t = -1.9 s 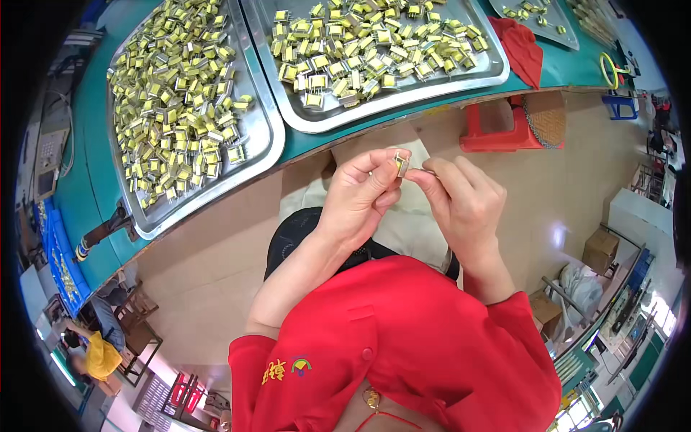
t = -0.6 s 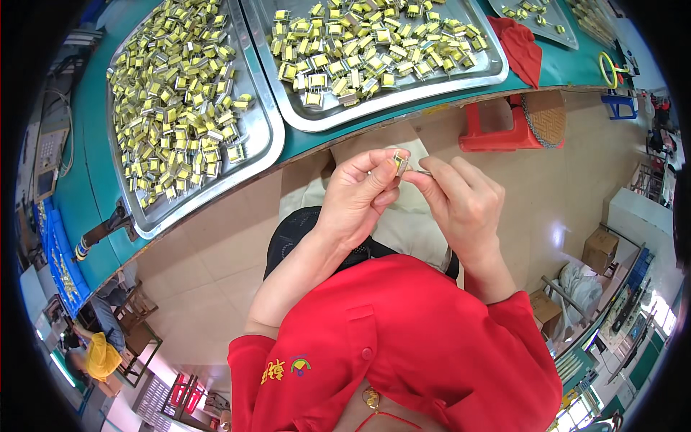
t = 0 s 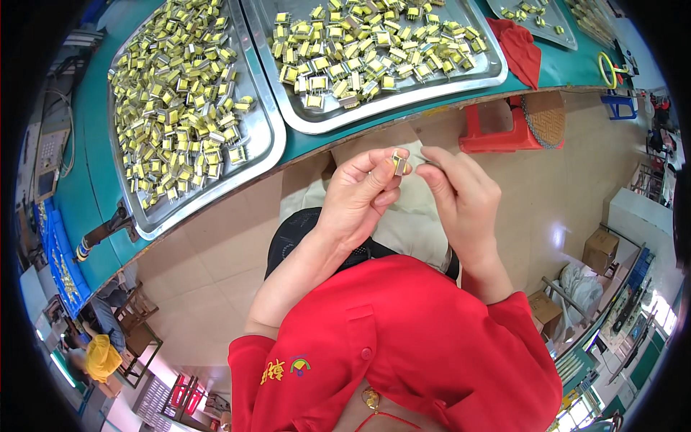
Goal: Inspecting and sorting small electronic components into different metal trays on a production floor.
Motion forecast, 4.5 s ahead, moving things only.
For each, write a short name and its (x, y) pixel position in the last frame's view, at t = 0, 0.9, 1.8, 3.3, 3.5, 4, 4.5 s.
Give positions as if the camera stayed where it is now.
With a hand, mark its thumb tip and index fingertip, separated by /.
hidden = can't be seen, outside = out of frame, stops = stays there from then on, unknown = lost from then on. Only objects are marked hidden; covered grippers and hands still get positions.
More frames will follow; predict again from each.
metal tweezers: (429, 163) (427, 178) (431, 69) (451, 161) stops
small yellow transformer: (399, 163) (409, 173) (368, 190) (363, 174) (365, 170) (363, 168) (369, 181)
left hand: (385, 160)/(404, 153) (418, 190)/(406, 158) (377, 153)/(389, 172) (406, 172)/(403, 143) (404, 173)/(403, 145) (399, 163)/(397, 136) (386, 153)/(406, 138)
right hand: (421, 171)/(431, 154) (424, 160)/(402, 157) (430, 78)/(446, 74) (418, 170)/(416, 139) (417, 170)/(417, 139) (416, 168)/(418, 136) (410, 171)/(413, 137)

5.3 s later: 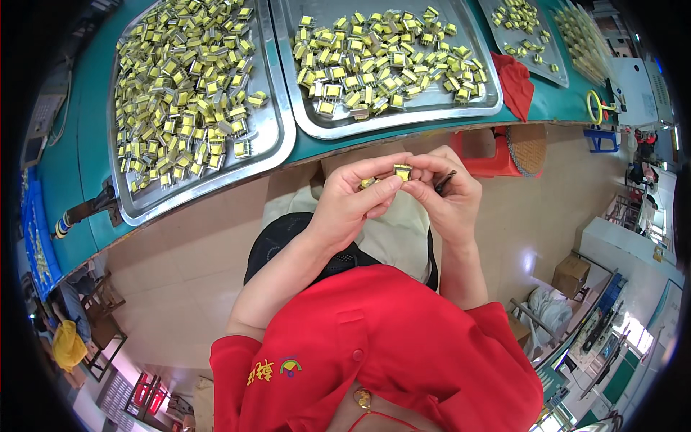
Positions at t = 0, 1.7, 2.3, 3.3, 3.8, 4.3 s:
metal tweezers: (443, 183) (461, 181) (458, 167) (425, 184) stops
right hand: (404, 186)/(411, 158) (434, 172)/(433, 166) (442, 168)/(434, 159) (402, 189)/(445, 186) unknown

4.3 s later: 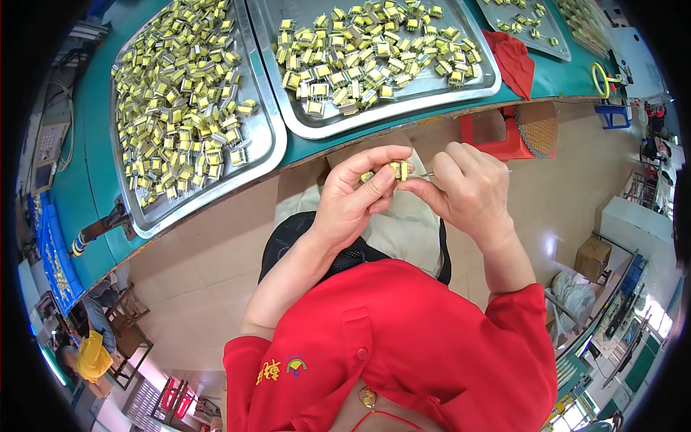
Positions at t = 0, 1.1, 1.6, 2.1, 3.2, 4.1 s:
metal tweezers: (428, 175) (441, 176) (458, 153) (472, 75) (456, 169) (445, 178)
small yellow transformer: (399, 171) (400, 164) (395, 166) (396, 167) (383, 173) (384, 172)
left hand: (389, 170)/(406, 152) (384, 162)/(405, 158) (390, 167)/(402, 155) (404, 181)/(397, 156) (404, 182)/(405, 156) (396, 174)/(407, 153)
right hand: (403, 184)/(450, 179) (411, 190)/(437, 191) (425, 161)/(441, 161) (449, 78)/(474, 88) (417, 183)/(416, 148) (406, 181)/(407, 147)

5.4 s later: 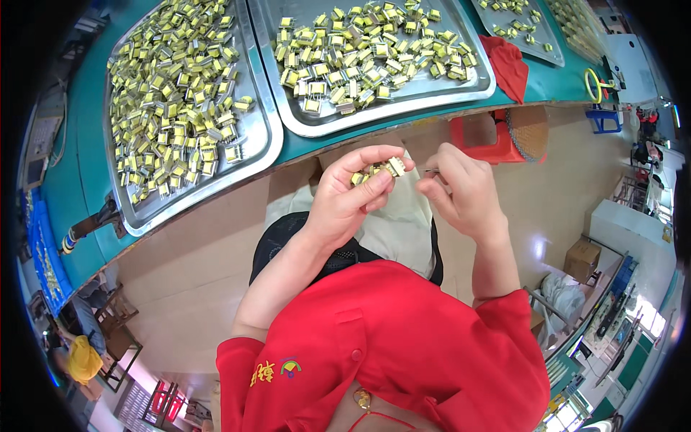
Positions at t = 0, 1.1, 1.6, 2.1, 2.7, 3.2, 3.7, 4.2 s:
metal tweezers: (433, 171) (424, 187) (425, 180) (426, 180) (437, 182) (436, 172) (434, 181) hidden
small yellow transformer: (375, 171) (382, 179) (380, 176) (380, 175) (372, 197) (370, 195) (372, 173) (361, 170)
small yellow transformer: (395, 166) (403, 180) (401, 176) (402, 176) (398, 165) (394, 165) (395, 167) (382, 163)
left hand: (385, 173)/(398, 150) (394, 180)/(409, 160) (393, 177)/(406, 158) (393, 176)/(407, 159) (383, 164)/(400, 158) (377, 161)/(394, 160) (390, 176)/(393, 155) (386, 172)/(384, 151)
right hand: (414, 181)/(434, 174) (405, 194)/(441, 184) (405, 190)/(446, 183) (405, 188)/(447, 183) (409, 199)/(431, 198) (405, 188)/(416, 176) (403, 185)/(406, 156) (401, 179)/(401, 157)

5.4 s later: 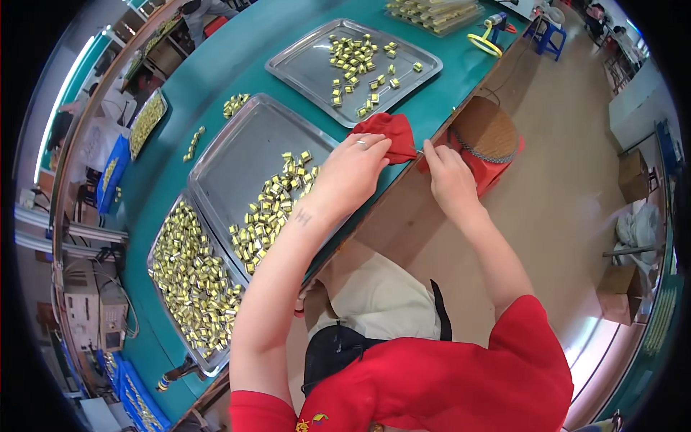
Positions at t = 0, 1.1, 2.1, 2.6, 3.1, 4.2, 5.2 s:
metal tweezers: (422, 152) (441, 157) (334, 174) (355, 270) (360, 271) (360, 274) (353, 284)
small yellow transformer: hidden hidden (323, 192) (339, 286) (340, 284) (336, 290) (337, 291)
left hand: (382, 161)/(387, 143) (386, 170)/(385, 165) (327, 316)/(326, 300) (339, 299)/(327, 280) (338, 298)/(329, 276) (340, 300)/(332, 279) (345, 295)/(332, 281)
right hand: (438, 165)/(428, 141) (446, 166)/(449, 168) (324, 194)/(319, 185) (344, 287)/(336, 270) (352, 291)/(339, 268) (351, 289)/(342, 276) (357, 285)/(345, 273)

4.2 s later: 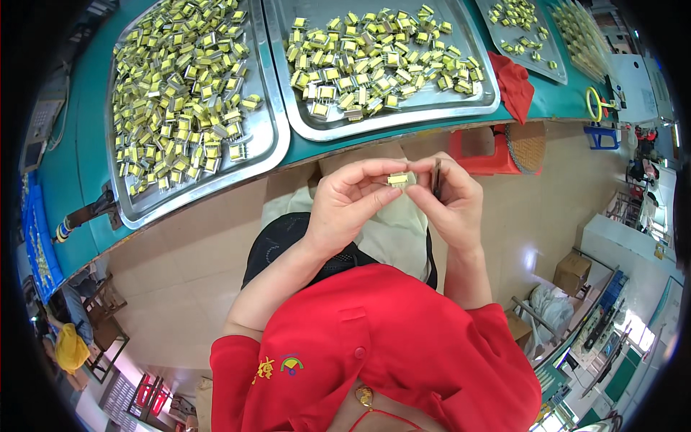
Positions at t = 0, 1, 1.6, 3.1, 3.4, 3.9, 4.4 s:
metal tweezers: (437, 180) (418, 185) (424, 187) (516, 143) (539, 163) (474, 74) (476, 147)
small yellow transformer: (397, 179) (390, 180) (393, 179) (504, 106) (528, 83) (386, 182) (381, 191)
left hand: (394, 194)/(401, 165) (394, 190)/(396, 167) (397, 190)/(398, 166) (502, 112)/(498, 99) (529, 94)/(524, 76) (379, 170)/(396, 165) (414, 192)/(419, 151)
right hand: (411, 189)/(413, 168) (418, 188)/(422, 168) (423, 191)/(419, 173) (519, 151)/(518, 143) (526, 147)/(524, 143) (478, 86)/(476, 67) (449, 173)/(443, 117)

